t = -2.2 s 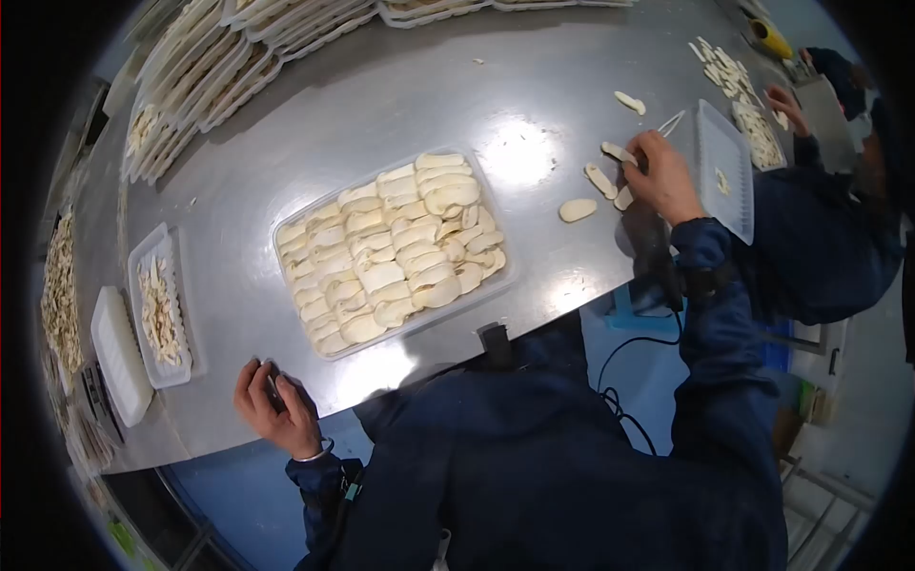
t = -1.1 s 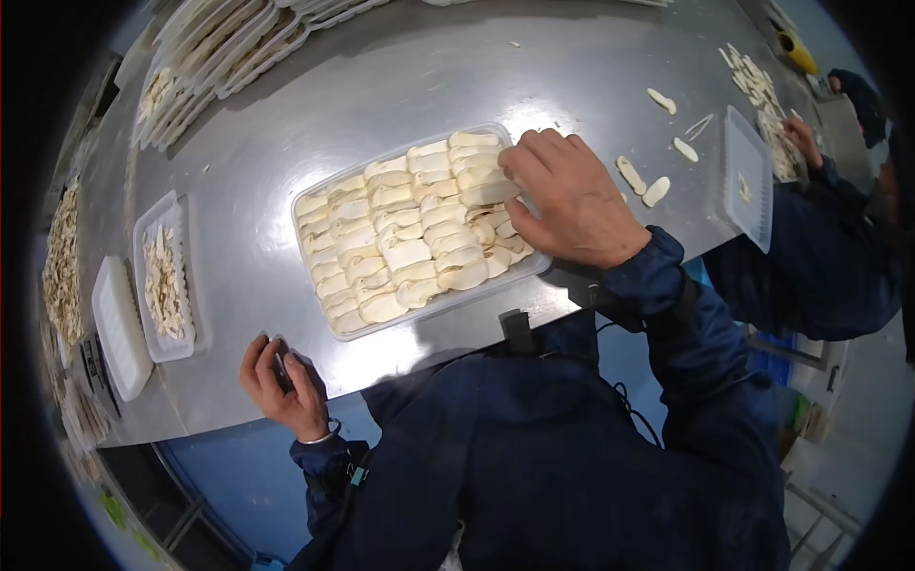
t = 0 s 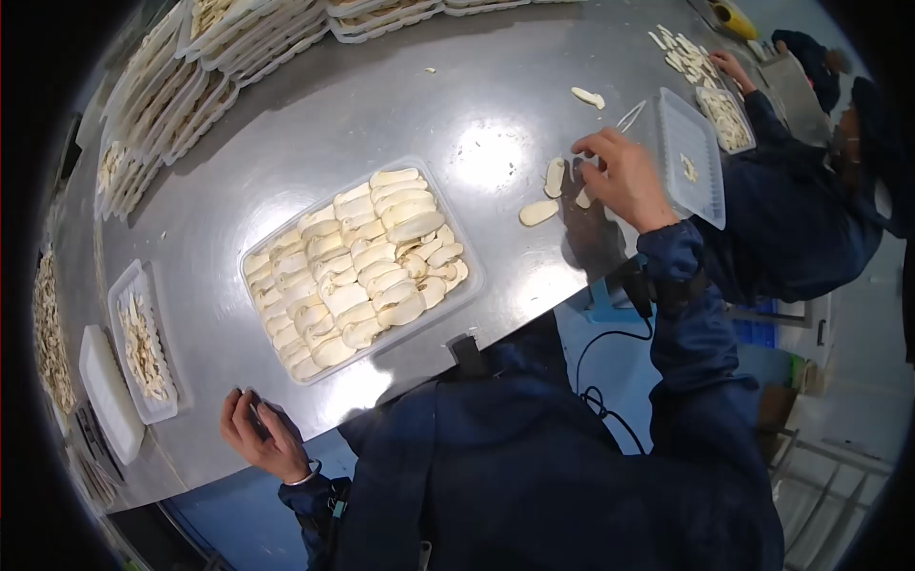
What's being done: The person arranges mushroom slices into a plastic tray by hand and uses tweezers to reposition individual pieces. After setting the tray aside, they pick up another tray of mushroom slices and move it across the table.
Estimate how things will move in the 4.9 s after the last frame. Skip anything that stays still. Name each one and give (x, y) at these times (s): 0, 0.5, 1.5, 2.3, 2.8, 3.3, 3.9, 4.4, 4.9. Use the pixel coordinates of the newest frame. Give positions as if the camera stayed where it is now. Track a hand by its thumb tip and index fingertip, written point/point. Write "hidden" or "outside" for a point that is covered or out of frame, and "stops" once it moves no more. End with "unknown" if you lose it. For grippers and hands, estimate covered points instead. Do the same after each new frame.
speckled mushroom slice: (555, 177) (559, 173) (557, 163) (418, 239) stops
mushroom slice with flared cap: (588, 97) (588, 97) (588, 97) (588, 97) (588, 97) (588, 97) (583, 89) (564, 129) (531, 165)
right hand: (588, 161)/(583, 151) (568, 155)/(569, 152) (577, 171)/(576, 158) (450, 241)/(433, 227) (440, 242)/(435, 228) (530, 166)/(524, 144) (591, 95)/(590, 85) (564, 129)/(550, 111) (611, 168)/(598, 155)

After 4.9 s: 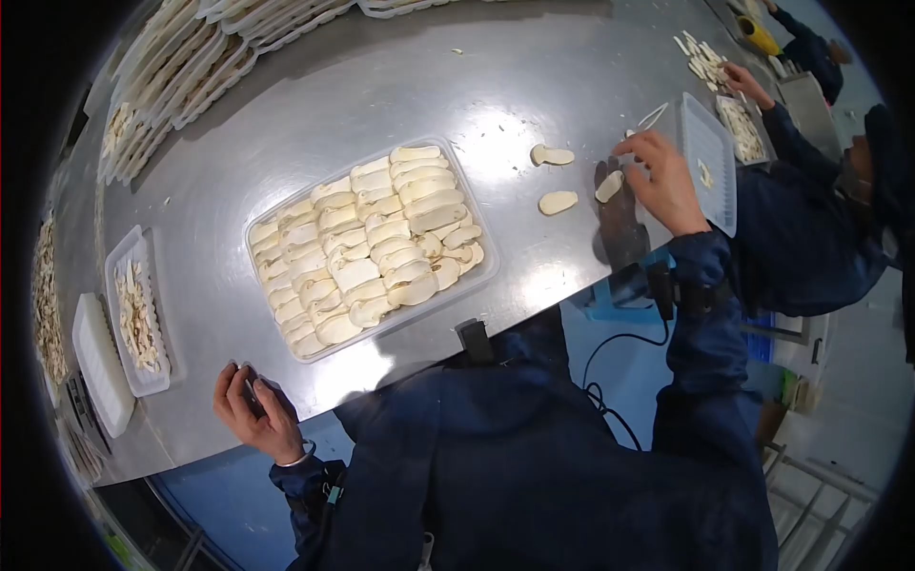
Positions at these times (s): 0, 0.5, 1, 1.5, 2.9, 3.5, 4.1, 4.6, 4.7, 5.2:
oblong mushroom slice: (609, 186) (611, 185) (606, 193) (595, 203) (519, 186) (545, 206) (540, 206) stops
left hand: (254, 381)/(243, 369) (254, 382)/(244, 369) (254, 383)/(244, 369) (254, 382)/(244, 369) (205, 334)/(279, 401) (279, 231)/(324, 304) (283, 229)/(329, 297) (286, 228)/(322, 297) (284, 228)/(327, 294) (290, 224)/(332, 293)
right hand: (633, 165)/(621, 151) (621, 192)/(626, 180) (620, 206)/(621, 186) (612, 190)/(615, 169) (527, 209)/(532, 186) (552, 230)/(560, 208) (546, 230)/(552, 208) unknown

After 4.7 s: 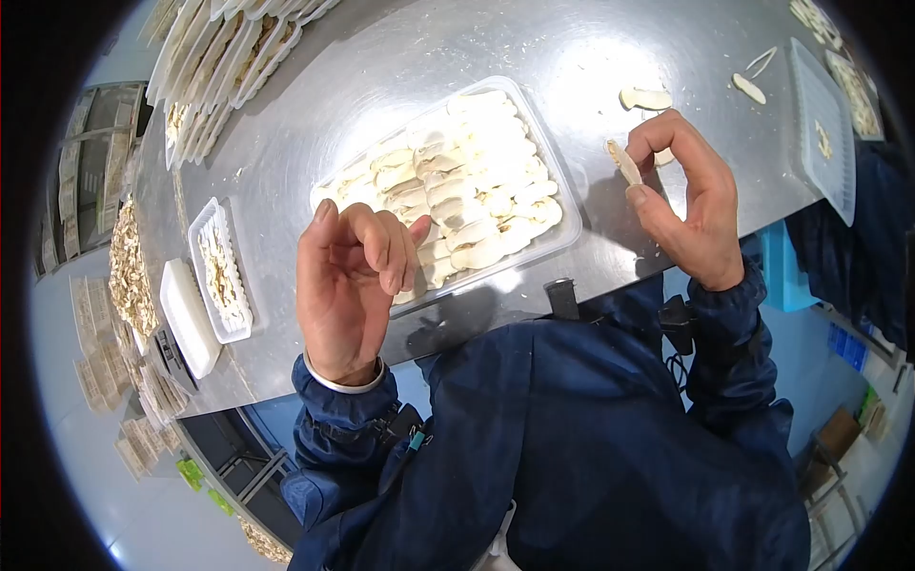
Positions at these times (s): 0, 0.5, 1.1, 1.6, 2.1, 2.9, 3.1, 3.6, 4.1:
oblong mushroom slice: (623, 161) (621, 162) (508, 189) (505, 187) (513, 185) stops
metal tweezers: (762, 61) (762, 61) (762, 61) (762, 61) (762, 61) (762, 61) (762, 61) (758, 56) (765, 83)
left hand: (316, 205)/(364, 269) (322, 200)/(368, 268) (240, 296)/(293, 333) (254, 347)/(293, 365) (276, 353)/(310, 363) (314, 333)/(327, 332) stops
right hand: (632, 193)/(638, 164) (628, 193)/(633, 164) (533, 196)/(526, 177) (530, 192)/(520, 173) (701, 95)/(703, 76) (705, 109)/(700, 96) (803, 96)/(802, 90) (770, 61)/(763, 47) (764, 87)/(769, 76)

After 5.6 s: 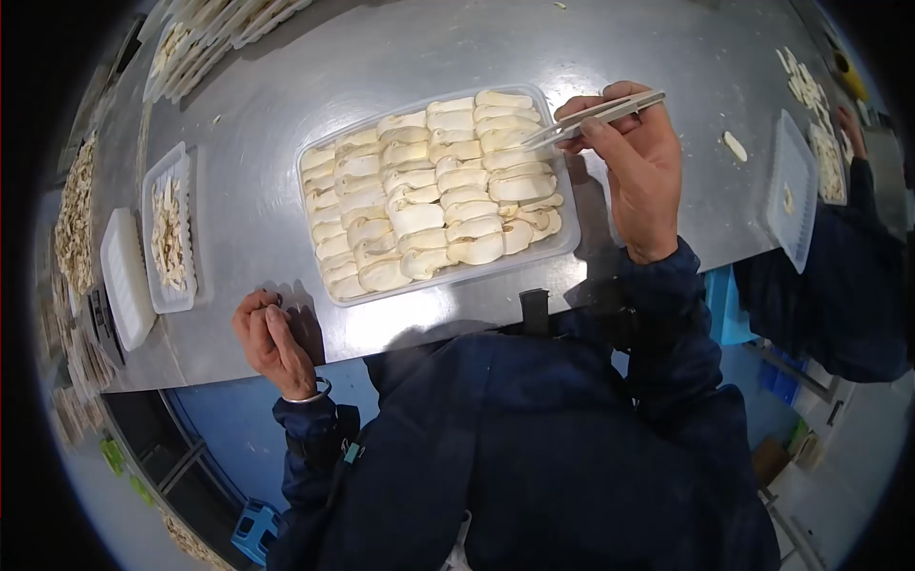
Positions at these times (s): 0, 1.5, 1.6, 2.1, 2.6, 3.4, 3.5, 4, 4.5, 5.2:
mushroom slice with flared cap: (659, 138) (659, 138) (659, 138) (659, 138) (659, 138) (659, 138) (659, 138) (649, 137) (643, 148) (519, 205)
narrow mushroom slice: (735, 146) (735, 146) (735, 146) (735, 146) (735, 146) (732, 149) (728, 151) hidden hidden (716, 164)
metal tweezers: (593, 118) (579, 123) (580, 122) (776, 127) (698, 88) stops
right hand: (589, 120)/(598, 94) (557, 137)/(564, 100) (559, 137)/(566, 100) (761, 134)/(765, 118) (740, 118)/(736, 96) (736, 159)/(747, 156) (733, 161)/(744, 158) (659, 150)/(664, 134) (649, 166)/(661, 148) (543, 221)/(546, 203)

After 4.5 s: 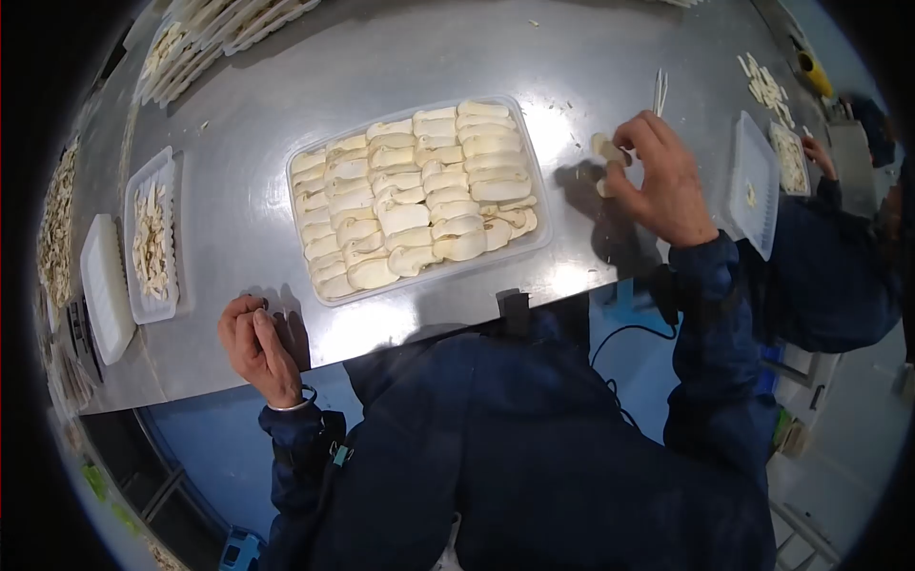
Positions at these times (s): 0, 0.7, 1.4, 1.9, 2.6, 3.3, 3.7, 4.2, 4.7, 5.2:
mushroom slice with flared cap: (610, 148) (500, 204) stops
narrow mushroom slice: hidden (677, 161) (677, 161) (680, 162) (675, 175) (630, 187) (511, 225) stops
right hand: (616, 165)/(626, 148) (521, 217)/(525, 199) (708, 177)/(713, 160) (682, 172)/(690, 165) (678, 186)/(687, 177) (640, 200)/(650, 186) (537, 235)/(538, 214) (530, 230)/(532, 211) (666, 178)/(672, 159) (629, 196)/(622, 180)

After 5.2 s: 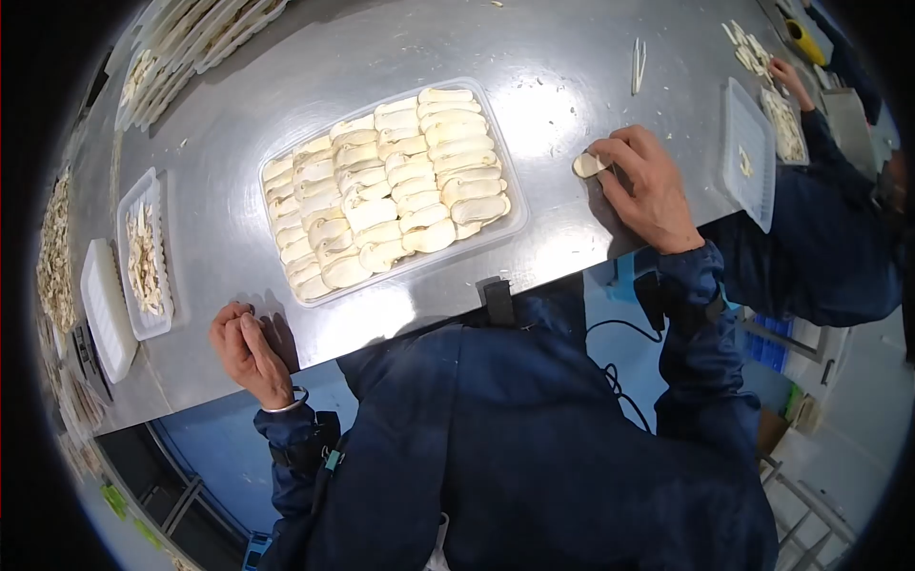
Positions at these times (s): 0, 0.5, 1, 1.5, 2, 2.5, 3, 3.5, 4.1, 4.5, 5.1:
wide oval mushroom slice: (590, 164) (589, 178) (590, 188) (594, 187) (481, 226) stops
metal tweezers: (638, 66) (638, 66) (638, 66) (638, 66) (638, 66) (638, 66) (638, 66) (638, 66) (640, 70) (656, 85) (572, 169)
left hand: (244, 316)/(256, 320) (244, 316)/(254, 318) (244, 317)/(254, 315) (244, 316)/(256, 318) (244, 316)/(256, 318) (244, 316)/(255, 318) (245, 315)/(254, 320) (229, 329)/(229, 316) (236, 325)/(232, 313) (251, 319)/(247, 310) (251, 315)/(251, 308)
right hand: (609, 171)/(600, 155) (592, 197)/(613, 186) (590, 199)/(601, 177) (596, 200)/(606, 182) (503, 236)/(499, 215) (497, 234)/(492, 212) (606, 169)/(600, 147) (582, 181)/(565, 162) (665, 78)/(636, 47) (655, 104)/(655, 98) (562, 174)/(571, 153)

